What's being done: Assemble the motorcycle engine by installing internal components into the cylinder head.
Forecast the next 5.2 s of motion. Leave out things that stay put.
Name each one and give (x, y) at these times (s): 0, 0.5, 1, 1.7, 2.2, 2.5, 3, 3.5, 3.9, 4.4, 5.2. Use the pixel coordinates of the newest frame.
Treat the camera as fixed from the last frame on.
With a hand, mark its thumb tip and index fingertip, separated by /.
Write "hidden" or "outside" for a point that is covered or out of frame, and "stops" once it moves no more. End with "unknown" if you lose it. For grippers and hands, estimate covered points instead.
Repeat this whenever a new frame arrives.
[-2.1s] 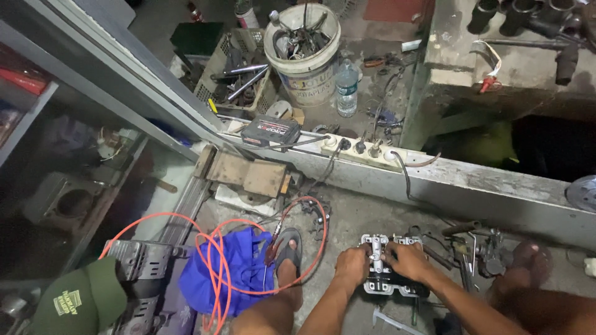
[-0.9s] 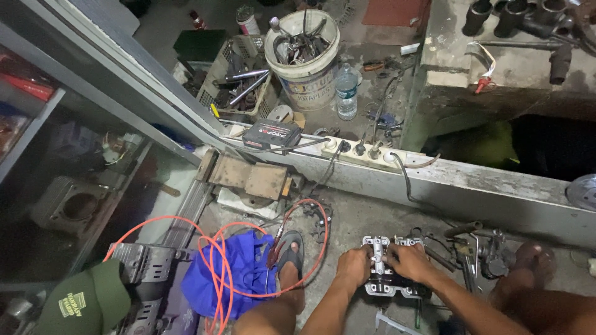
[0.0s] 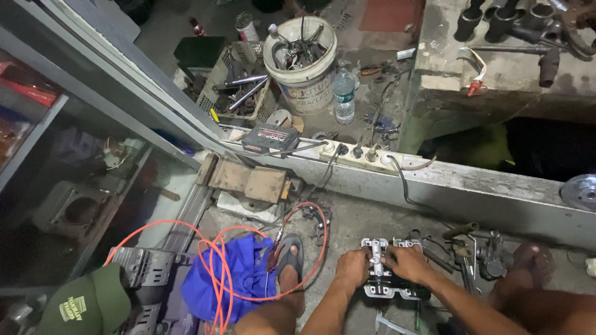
left hand: (368, 264)/(369, 257) (366, 264)/(366, 258) (367, 265)/(369, 256) (367, 263)/(368, 254) (367, 264)/(368, 255) (366, 229)/(367, 226) (366, 257)/(369, 252) (366, 255)/(368, 251) (367, 257)/(370, 252) stops
right hand: (382, 260)/(387, 257) (383, 260)/(387, 258) (383, 259)/(388, 258) (381, 257)/(387, 255) (384, 259)/(386, 256) (386, 225)/(389, 222) (384, 254)/(387, 252) stops

